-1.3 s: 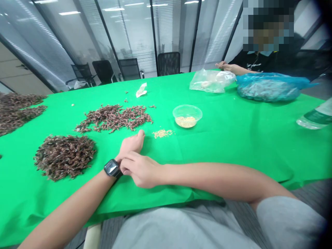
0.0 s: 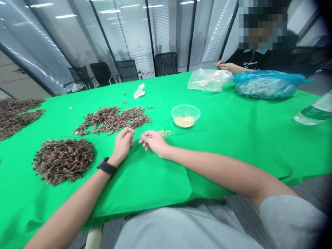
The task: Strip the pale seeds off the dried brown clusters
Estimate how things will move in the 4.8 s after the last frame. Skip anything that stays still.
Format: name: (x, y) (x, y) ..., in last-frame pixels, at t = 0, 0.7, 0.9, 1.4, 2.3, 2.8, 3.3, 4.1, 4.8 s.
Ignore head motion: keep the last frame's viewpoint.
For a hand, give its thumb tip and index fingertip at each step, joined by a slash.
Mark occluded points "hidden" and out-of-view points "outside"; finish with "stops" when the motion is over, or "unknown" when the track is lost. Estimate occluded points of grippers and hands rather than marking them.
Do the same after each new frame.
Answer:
small dried brown seed cluster: (133, 133) (141, 136) (141, 136) (138, 138) (143, 143) (147, 140) (140, 137) (145, 137) (147, 139)
left hand: (134, 134)/(134, 134) (142, 135)/(141, 136) (141, 134)/(141, 136) (137, 137)/(140, 132) (143, 153)/(149, 130) (153, 144)/(155, 139) (141, 132)/(142, 139) (149, 139)/(149, 145) (151, 142)/(151, 144)
right hand: (141, 136)/(141, 139) (141, 135)/(142, 138) (142, 135)/(141, 137) (147, 133)/(148, 135) (145, 143)/(146, 144) (148, 140)/(148, 142) (149, 137)/(149, 139) stops

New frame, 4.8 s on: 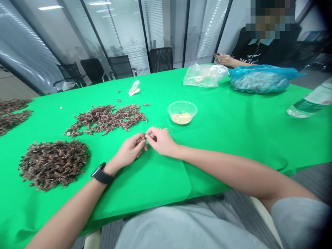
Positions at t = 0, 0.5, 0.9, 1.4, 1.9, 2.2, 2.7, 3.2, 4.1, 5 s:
left hand: (147, 141)/(148, 142) (147, 143)/(147, 147) (147, 143)/(147, 147) (147, 143)/(146, 151) (148, 143)/(144, 153) (148, 143)/(147, 149) (146, 141)/(144, 150) (144, 139)/(145, 144) (148, 142)/(145, 136) (142, 135)/(140, 133)
right hand: (147, 137)/(148, 139) (147, 138)/(148, 141) (146, 138)/(148, 140) (146, 138)/(144, 135) (146, 141)/(143, 138) (146, 141)/(144, 138) (145, 140)/(145, 138) (146, 136)/(146, 137) (147, 135)/(147, 133) (160, 130)/(160, 131)

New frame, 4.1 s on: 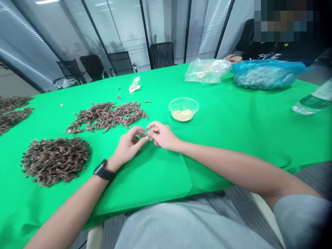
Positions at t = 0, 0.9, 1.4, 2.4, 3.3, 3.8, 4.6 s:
small dried brown seed cluster: (146, 135) (140, 130) stops
left hand: (149, 139)/(146, 133) (142, 132)/(140, 130) stops
right hand: (147, 132)/(147, 130) (161, 127)/(161, 128) (161, 125)/(160, 126) (162, 123)/(158, 121) (156, 124)/(157, 124) (155, 125)/(158, 125) (157, 126)/(157, 123)

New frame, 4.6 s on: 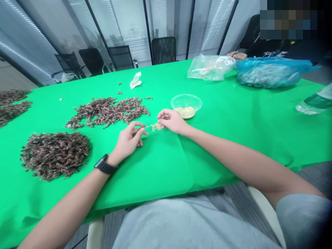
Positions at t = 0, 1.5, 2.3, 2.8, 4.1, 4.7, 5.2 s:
right hand: (159, 123)/(159, 119) (154, 129)/(153, 125) (154, 128)/(153, 130) (151, 129)/(153, 129) (153, 130)/(152, 131) (150, 128)/(150, 129) (152, 127)/(152, 129)

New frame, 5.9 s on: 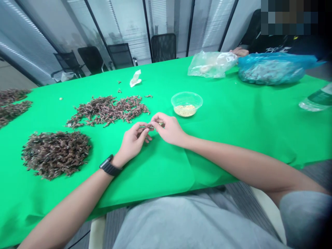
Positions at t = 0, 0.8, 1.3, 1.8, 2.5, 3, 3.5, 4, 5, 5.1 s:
left hand: (151, 130)/(149, 127) (148, 130)/(147, 126) (149, 130)/(150, 133) (151, 132)/(150, 135) (150, 132)/(151, 132) (150, 132)/(150, 132) (150, 133)/(150, 134) (149, 135)/(150, 131) (151, 134)/(150, 134) (151, 134)/(150, 134)

